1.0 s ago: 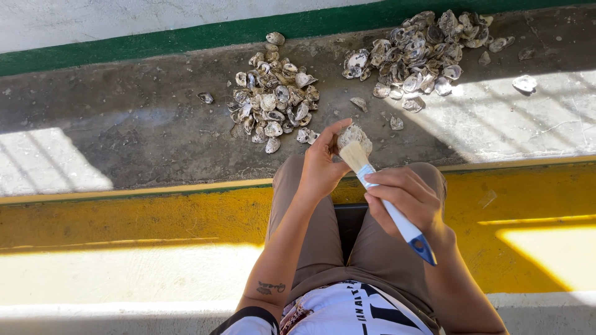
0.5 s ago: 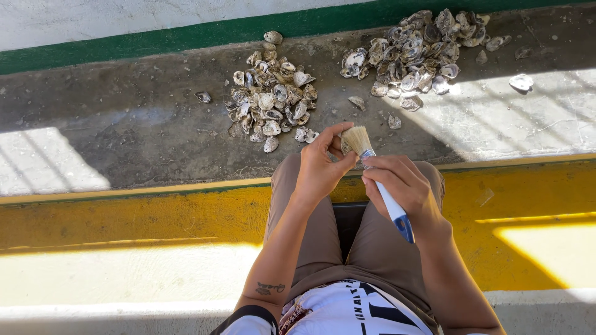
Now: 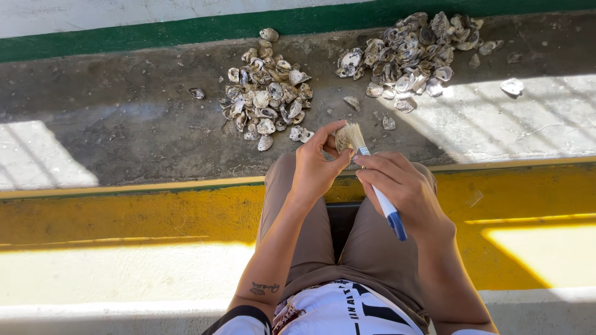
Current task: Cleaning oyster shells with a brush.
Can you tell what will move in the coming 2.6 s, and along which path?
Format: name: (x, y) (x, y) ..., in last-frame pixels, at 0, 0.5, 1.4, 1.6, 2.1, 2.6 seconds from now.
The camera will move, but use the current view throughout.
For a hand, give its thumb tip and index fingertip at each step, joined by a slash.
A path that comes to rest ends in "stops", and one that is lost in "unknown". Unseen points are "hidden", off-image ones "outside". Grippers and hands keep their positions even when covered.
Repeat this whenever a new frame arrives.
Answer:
paintbrush with white and blue handle: (377, 182) (380, 182) (373, 179) (378, 178) (366, 172) (428, 135)
oyster shell: (346, 139) (342, 136) (338, 133) (339, 133) (327, 134) hidden
left hand: (351, 152)/(343, 124) (350, 152)/(341, 122) (344, 146)/(335, 118) (344, 146)/(334, 119) (330, 142)/(321, 121) (292, 148)/(283, 130)
right hand: (364, 178)/(362, 174) (365, 178)/(358, 168) (362, 179)/(356, 176) (368, 178)/(363, 171) (355, 173)/(354, 166) (419, 134)/(415, 128)

